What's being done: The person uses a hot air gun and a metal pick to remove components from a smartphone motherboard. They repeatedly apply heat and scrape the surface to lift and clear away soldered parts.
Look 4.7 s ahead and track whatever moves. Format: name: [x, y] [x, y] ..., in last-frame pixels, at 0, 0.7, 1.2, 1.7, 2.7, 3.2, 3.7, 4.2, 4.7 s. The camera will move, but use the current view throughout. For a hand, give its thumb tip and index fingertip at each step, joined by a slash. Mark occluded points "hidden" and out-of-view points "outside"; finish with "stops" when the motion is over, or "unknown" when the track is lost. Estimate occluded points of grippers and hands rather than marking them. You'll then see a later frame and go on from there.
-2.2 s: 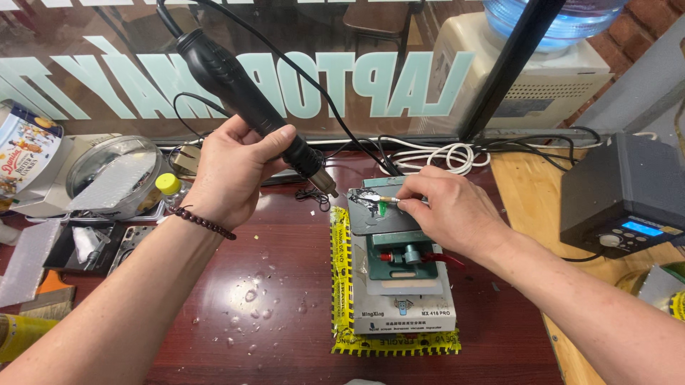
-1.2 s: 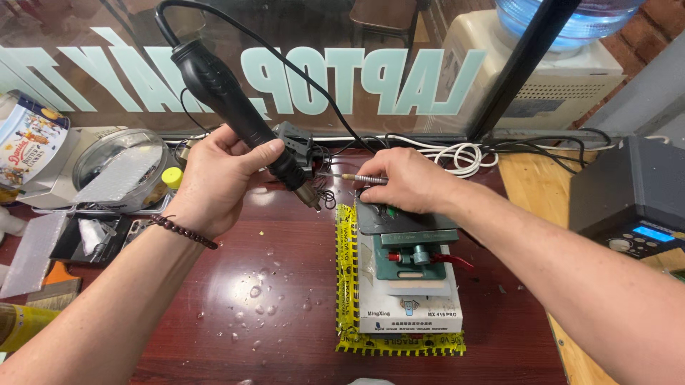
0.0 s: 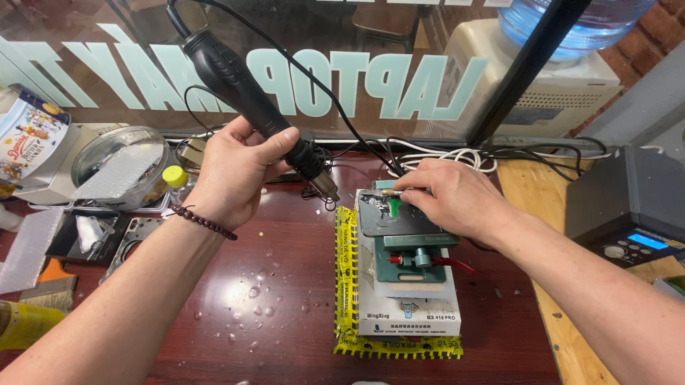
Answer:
black hot air gun: [257, 110] [281, 103] [261, 118] [243, 166] [277, 94] [340, 81] [358, 85] [361, 89] [373, 88]
metal pick tool: [399, 192] [393, 195] [372, 207] [367, 236] [397, 227] stops
left hand: [292, 132]/[285, 126] [314, 126]/[309, 117] [293, 144]/[289, 135] [261, 184]/[257, 177] [296, 115]/[296, 107] [358, 91]/[357, 92] [374, 102]/[372, 101] [377, 106]/[376, 103] [389, 106]/[389, 98]
right hand: [406, 198]/[400, 190] [402, 197]/[397, 192] [379, 210]/[375, 200] [379, 245]/[371, 235] [396, 235]/[398, 218] [391, 228]/[394, 210] [390, 229]/[395, 211] [390, 230]/[394, 218] [393, 226]/[396, 213]

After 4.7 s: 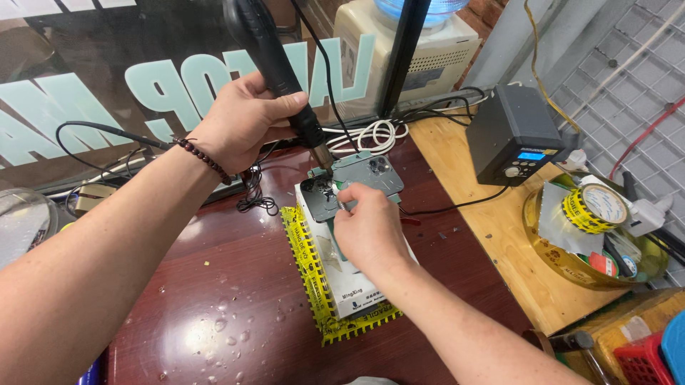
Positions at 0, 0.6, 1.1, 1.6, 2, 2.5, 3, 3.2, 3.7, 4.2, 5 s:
black hot air gun: [280, 82] [282, 83] [277, 82] [267, 79] [272, 82] [277, 80] [206, 92] [196, 100] [196, 106] [184, 133] [160, 198]
metal pick tool: [344, 204] [349, 200] [346, 197] [344, 204] [343, 203] [357, 191] [360, 185] [371, 168] [349, 153] [392, 126] [430, 178]
left hand: [302, 96]/[298, 89] [301, 97]/[299, 90] [298, 97]/[295, 91] [291, 95]/[287, 92] [296, 97]/[291, 95] [299, 92]/[294, 90] [235, 108]/[236, 104] [225, 118]/[226, 111] [226, 124]/[225, 116] [209, 148]/[207, 142] [183, 216]/[180, 208]
right hand: [341, 210]/[339, 197] [348, 210]/[347, 196] [347, 205]/[345, 196] [347, 210]/[346, 200] [343, 209]/[345, 199] [353, 197]/[350, 187] [364, 193]/[355, 178] [373, 176]/[366, 162] [335, 184]/[340, 135] [381, 147]/[386, 113] [425, 192]/[427, 169]

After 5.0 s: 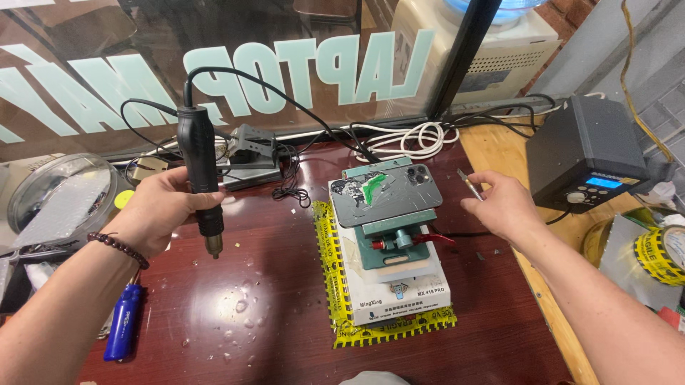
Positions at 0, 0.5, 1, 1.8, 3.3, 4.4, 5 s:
black hot air gun: [202, 178] [214, 87] [292, 84] [294, 76] [232, 151] [241, 189] [236, 197]
metal pick tool: [474, 190] [410, 179] [397, 183] [392, 180] [406, 177] [453, 205] [368, 141]
left hand: [220, 197]/[218, 189] [238, 100]/[236, 95] [311, 92]/[309, 88] [317, 94]/[313, 86] [248, 170]/[242, 163] [252, 206]/[252, 194] [249, 213]/[251, 197]
right hand: [466, 204]/[472, 180] [416, 184]/[407, 171] [405, 184]/[400, 179] [395, 181]/[391, 177] [411, 176]/[408, 168] [434, 204]/[433, 211] [370, 162]/[362, 154]

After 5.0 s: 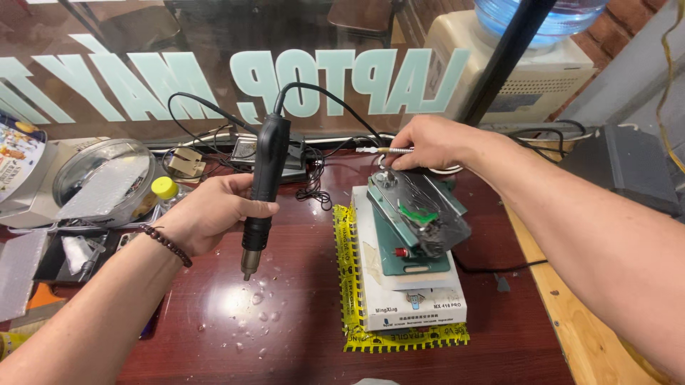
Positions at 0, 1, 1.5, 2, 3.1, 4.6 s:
black hot air gun: [263, 192] [304, 148] [301, 172] [272, 139] [433, 102] [432, 99]
metal pick tool: [394, 151] [471, 243] [477, 247] [506, 244] [473, 247] [461, 238]
left hand: [274, 208]/[277, 194] [316, 167]/[315, 158] [312, 188]/[315, 179] [278, 126]/[281, 141] [438, 94]/[438, 96] [442, 106]/[445, 104]
right hand: [394, 171]/[386, 163] [448, 238]/[444, 232] [453, 249]/[464, 260] [503, 263]/[507, 238] [472, 260]/[476, 237] [457, 247]/[461, 227]

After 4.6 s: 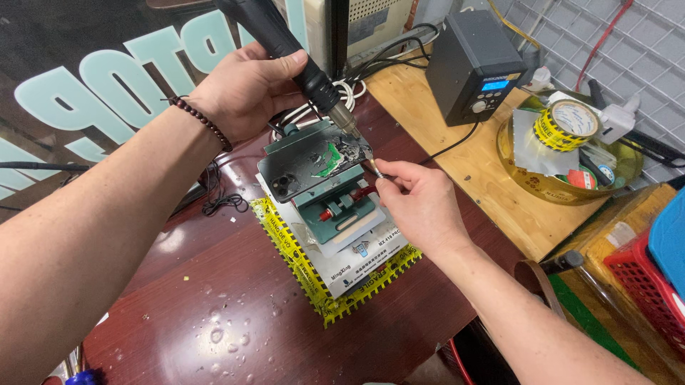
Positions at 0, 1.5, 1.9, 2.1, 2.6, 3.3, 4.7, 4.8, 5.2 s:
black hot air gun: [287, 51] [281, 47] [280, 52] [280, 52] [280, 54] [266, 45] [280, 53] [280, 55] [274, 53]
left hand: [299, 55]/[303, 52] [296, 50]/[300, 48] [293, 55]/[296, 54] [294, 55]/[299, 54] [293, 58]/[296, 58] [281, 44]/[286, 48] [291, 59]/[296, 61] [292, 57]/[298, 59] [292, 52]/[296, 56]
right hand: [379, 183]/[375, 163] [372, 181]/[368, 167] [367, 180]/[366, 167] [367, 178]/[367, 163] [367, 175]/[364, 163] [378, 179]/[373, 165] [369, 176]/[367, 165] [372, 174]/[370, 164] [383, 163]/[374, 155]

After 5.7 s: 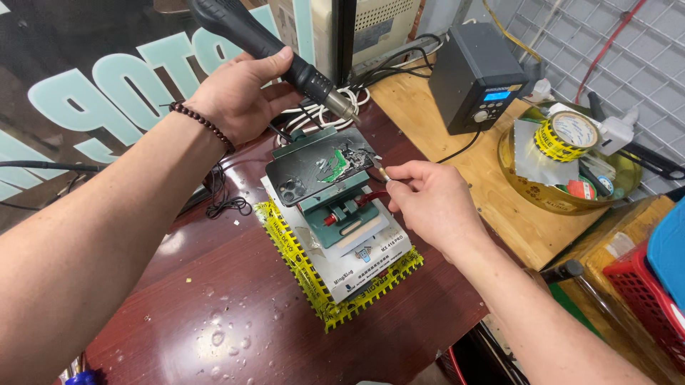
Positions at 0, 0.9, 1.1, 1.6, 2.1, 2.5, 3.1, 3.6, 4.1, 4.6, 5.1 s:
black hot air gun: [270, 51] [274, 57] [277, 61] [279, 62] [266, 57] [255, 55] [265, 59] [264, 53] [264, 57] [266, 65] [248, 57]
metal pick tool: [386, 178] [387, 175] [387, 173] [380, 163] [401, 173] [384, 171] [378, 165] [405, 170] [378, 156] [402, 181] [376, 133]
left hand: [285, 50]/[290, 57] [292, 59]/[297, 66] [296, 62]/[301, 67] [298, 66]/[301, 71] [284, 57]/[288, 63] [275, 56]/[279, 60] [285, 63]/[288, 68] [280, 49]/[287, 55] [285, 58]/[287, 63] [283, 64]/[287, 71] [270, 55]/[268, 60]
right hand: [388, 183]/[383, 174] [391, 183]/[388, 174] [389, 179]/[385, 169] [383, 169]/[379, 164] [395, 153]/[397, 161] [389, 178]/[391, 181] [379, 170]/[383, 174] [401, 154]/[400, 155] [379, 160]/[377, 158] [401, 170]/[390, 165] [371, 130]/[367, 127]

